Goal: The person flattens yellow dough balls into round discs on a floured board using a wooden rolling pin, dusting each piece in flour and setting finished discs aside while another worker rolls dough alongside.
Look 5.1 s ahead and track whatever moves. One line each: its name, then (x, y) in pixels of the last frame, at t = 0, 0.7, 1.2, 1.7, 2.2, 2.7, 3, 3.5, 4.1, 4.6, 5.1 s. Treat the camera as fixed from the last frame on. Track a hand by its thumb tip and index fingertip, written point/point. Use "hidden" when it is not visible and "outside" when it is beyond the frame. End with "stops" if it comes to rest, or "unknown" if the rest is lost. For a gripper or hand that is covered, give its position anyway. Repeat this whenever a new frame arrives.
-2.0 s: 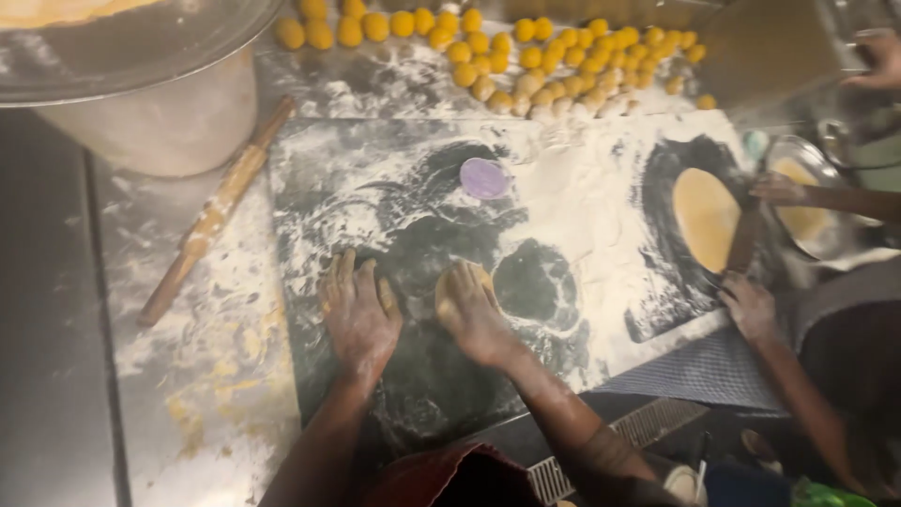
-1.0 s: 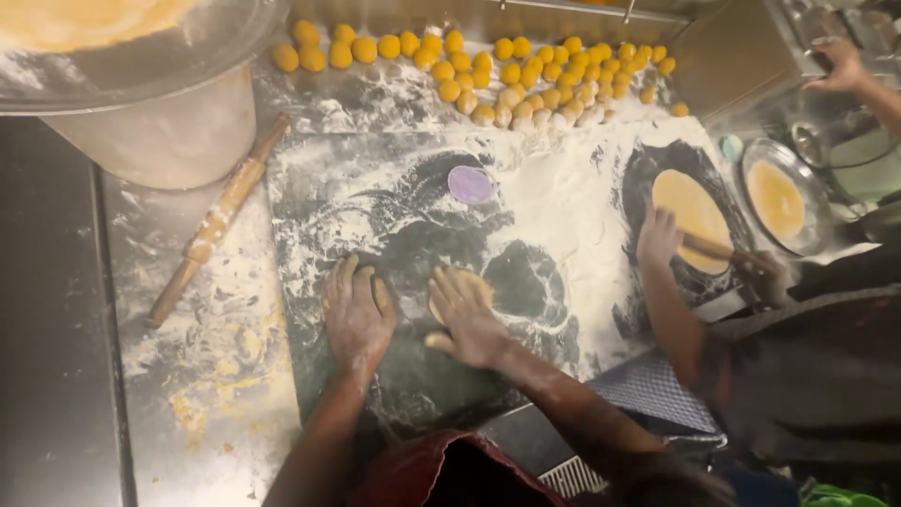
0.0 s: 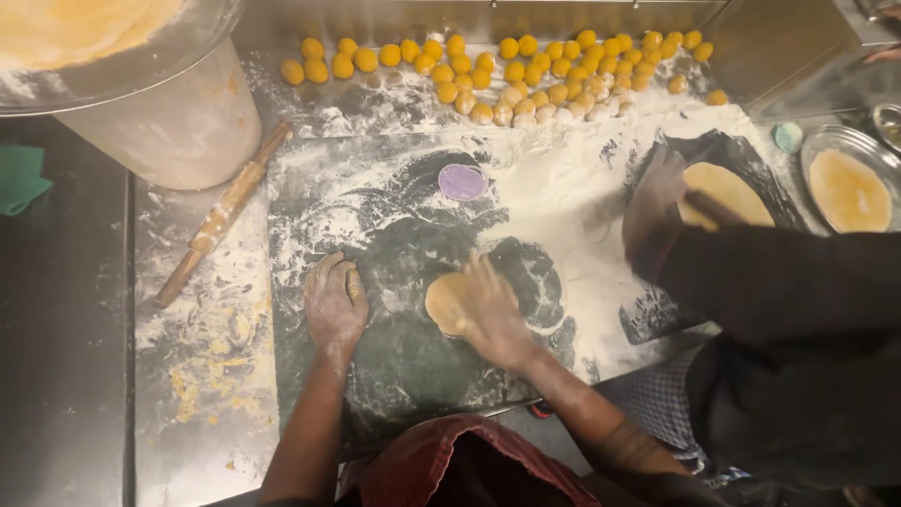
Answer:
light wooden rolling pin: (225, 211) (225, 211) (225, 211) (225, 211) (227, 200) (364, 236) (296, 225) (300, 229) (319, 263) stops
yellow dough disc: (456, 303) (452, 328) (448, 324) (422, 323) (454, 308) (444, 298) stops
left hand: (352, 273)/(349, 264) (350, 268)/(347, 260) (352, 270)/(348, 262) (320, 280)/(310, 263) (210, 260)/(200, 250) (331, 320)/(323, 315) (305, 335)/(297, 345) (298, 332)/(303, 325) (262, 349)/(244, 329) (272, 335)/(251, 299) (283, 330)/(275, 309)
right hand: (454, 318)/(465, 261) (431, 392)/(425, 328) (437, 325)/(454, 268) (397, 363)/(412, 295) (426, 305)/(445, 263) (365, 169)/(368, 163) (273, 248)/(269, 229) (264, 189)/(276, 166) (363, 168)/(362, 152) (329, 162)/(319, 157) (326, 179)/(319, 164)

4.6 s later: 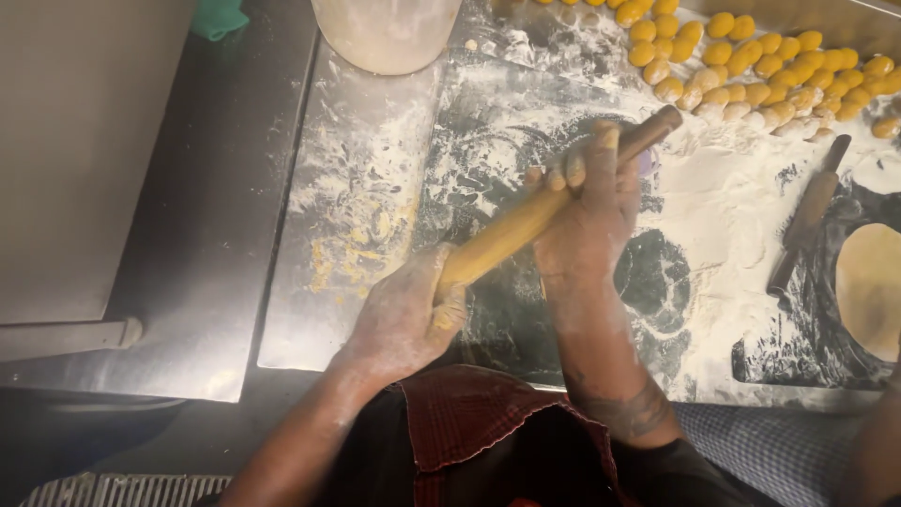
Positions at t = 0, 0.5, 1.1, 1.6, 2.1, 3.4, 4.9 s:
light wooden rolling pin: (524, 225) (529, 231) (511, 238) (498, 248) (501, 246) (610, 295) (596, 241)
left hand: (459, 288)/(446, 242) (466, 285)/(457, 259) (452, 301)/(468, 256) (446, 314)/(466, 260) (468, 283)/(442, 283) (528, 275)/(538, 259) (517, 233)/(531, 212)
right hand: (610, 138)/(595, 127) (617, 159)/(610, 139) (603, 143)/(589, 132) (595, 154)/(581, 141) (555, 177)/(557, 171) (645, 315)/(643, 288) (645, 254)/(626, 255)

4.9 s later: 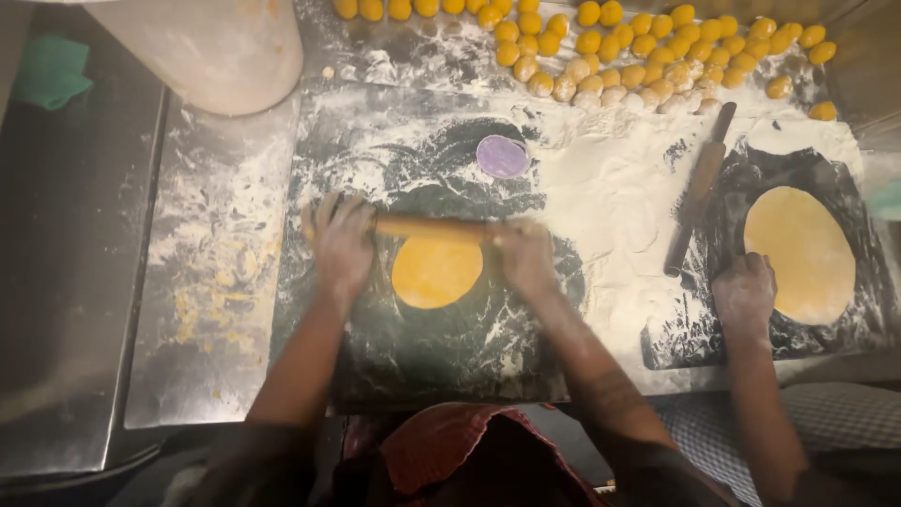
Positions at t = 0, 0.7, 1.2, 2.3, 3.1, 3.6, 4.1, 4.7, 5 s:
light wooden rolling pin: (429, 228) (429, 303) (420, 307) (355, 205) (349, 203) (368, 206) stops
yellow dough disc: (438, 268) (438, 268) (438, 268) (424, 288) (501, 262) (580, 262) (717, 172) (640, 218) (638, 218)
left hand: (358, 233)/(370, 210) (358, 314)/(373, 298) (360, 315)/(360, 295) (318, 274)/(300, 257) (320, 266)/(308, 257) (336, 269)/(323, 261) stops
right hand: (504, 233)/(491, 237) (511, 298)/(490, 290) (509, 309)/(487, 295) (417, 230)/(420, 205) (524, 230)/(524, 223) (604, 235)/(607, 236) (706, 176)/(710, 166) (654, 190)/(666, 189) (650, 196)/(662, 188)

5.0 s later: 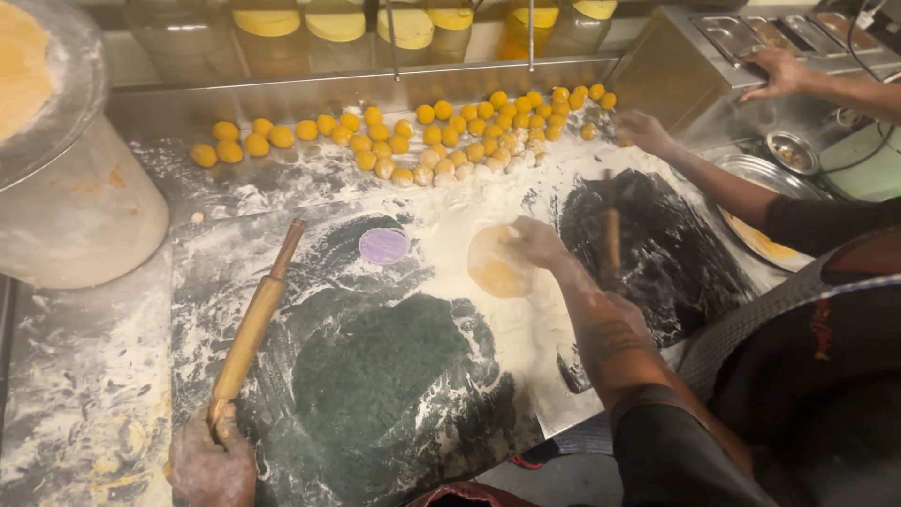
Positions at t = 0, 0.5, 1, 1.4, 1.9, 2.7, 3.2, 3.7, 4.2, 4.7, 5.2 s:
light wooden rolling pin: (248, 338) (248, 333) (235, 345) (241, 338) (235, 345) (249, 339) (293, 355) (333, 360) (331, 370) (314, 366) (315, 353)
yellow dough disc: (503, 261) (518, 237) (410, 310) (355, 359) (331, 365) (320, 364) (255, 389) stops
left hand: (231, 412)/(212, 409) (226, 410)/(208, 408) (208, 421)/(188, 415) (214, 421)/(194, 410) (204, 417)/(186, 409) (212, 415)/(194, 401) (234, 417)/(238, 403) (263, 387)/(274, 350) (248, 398)/(265, 364) (238, 395)/(252, 367) (245, 382)/(252, 354)
right hand: (503, 241)/(510, 231) (498, 230)/(496, 223) (405, 346)/(398, 334) (424, 305)/(424, 300) (346, 348)/(367, 299) (327, 411)/(347, 340) (334, 384)/(355, 335) (406, 347)/(406, 339) (401, 363)/(398, 352) (395, 352)/(382, 348) (393, 336)/(372, 333)

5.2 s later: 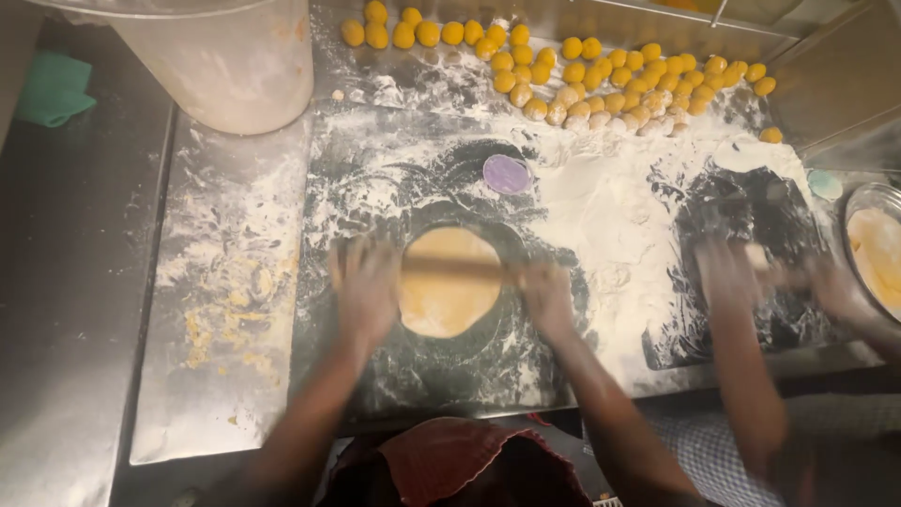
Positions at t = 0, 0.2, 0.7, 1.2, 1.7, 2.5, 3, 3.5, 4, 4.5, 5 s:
light wooden rolling pin: (452, 268) (444, 318) (446, 310) (446, 326) (442, 336) (437, 213) (429, 215) (454, 222) (456, 256) (434, 296) (447, 332)
left hand: (386, 273)/(396, 250) (361, 325)/(391, 310) (371, 311)/(389, 298) (371, 324)/(387, 313) (365, 341)/(390, 320) (369, 222)/(377, 210) (355, 242)/(365, 227) (379, 222)/(395, 219) (417, 238)/(411, 247) (355, 302)/(382, 279) (362, 354)/(383, 329)
right hand: (528, 275)/(507, 266) (516, 320)/(497, 315) (516, 320)/(503, 310) (514, 332)/(500, 323) (514, 345)/(497, 338) (494, 223)/(492, 212) (497, 213)/(484, 200) (519, 248)/(521, 236) (525, 302)/(522, 293) (512, 323)/(500, 313) (514, 323)/(500, 313)

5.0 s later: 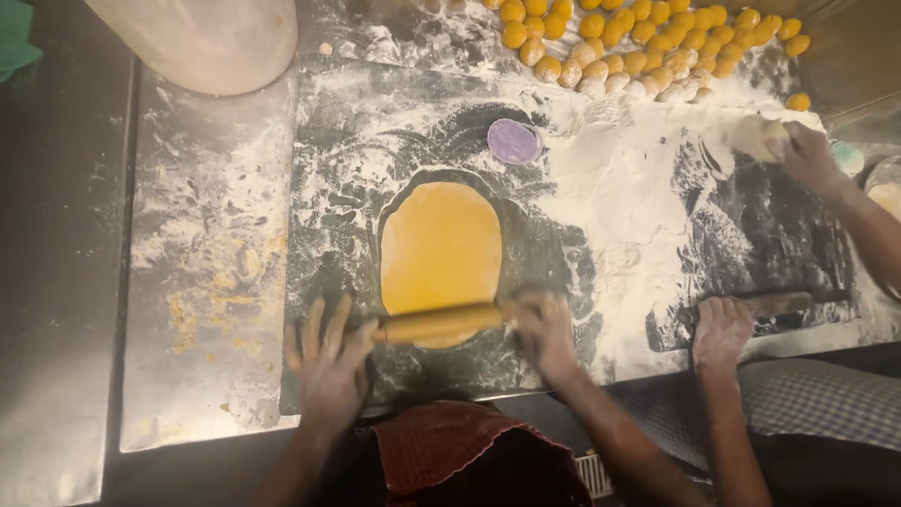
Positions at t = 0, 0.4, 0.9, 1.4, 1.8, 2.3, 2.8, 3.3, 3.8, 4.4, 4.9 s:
light wooden rolling pin: (442, 323) (442, 247) (433, 214) (449, 188) (431, 316) (313, 120) (302, 112) (290, 117) (281, 125) stops
yellow dough disc: (441, 263) (441, 263) (441, 263) (441, 263) (441, 263) (441, 263) (441, 263) (441, 263) (437, 259) (484, 302) (443, 269)
left hand: (353, 338)/(375, 313) (370, 294)/(378, 270) (358, 249)/(354, 228) (357, 176)/(380, 172) (341, 350)/(344, 328) (304, 200)/(290, 195) (305, 199)/(285, 189) (297, 201)/(274, 180) (356, 261)/(353, 241) (544, 309)/(537, 259) (372, 322)/(385, 305)
right hand: (513, 308)/(499, 296) (510, 238)/(503, 228) (491, 206)/(480, 190) (505, 215)/(514, 201) (527, 308)/(540, 289) (538, 195)/(534, 189) (436, 226)/(466, 174) (485, 207)/(504, 183) (465, 197)/(465, 190) (485, 276)/(484, 253) (427, 269)/(454, 223)

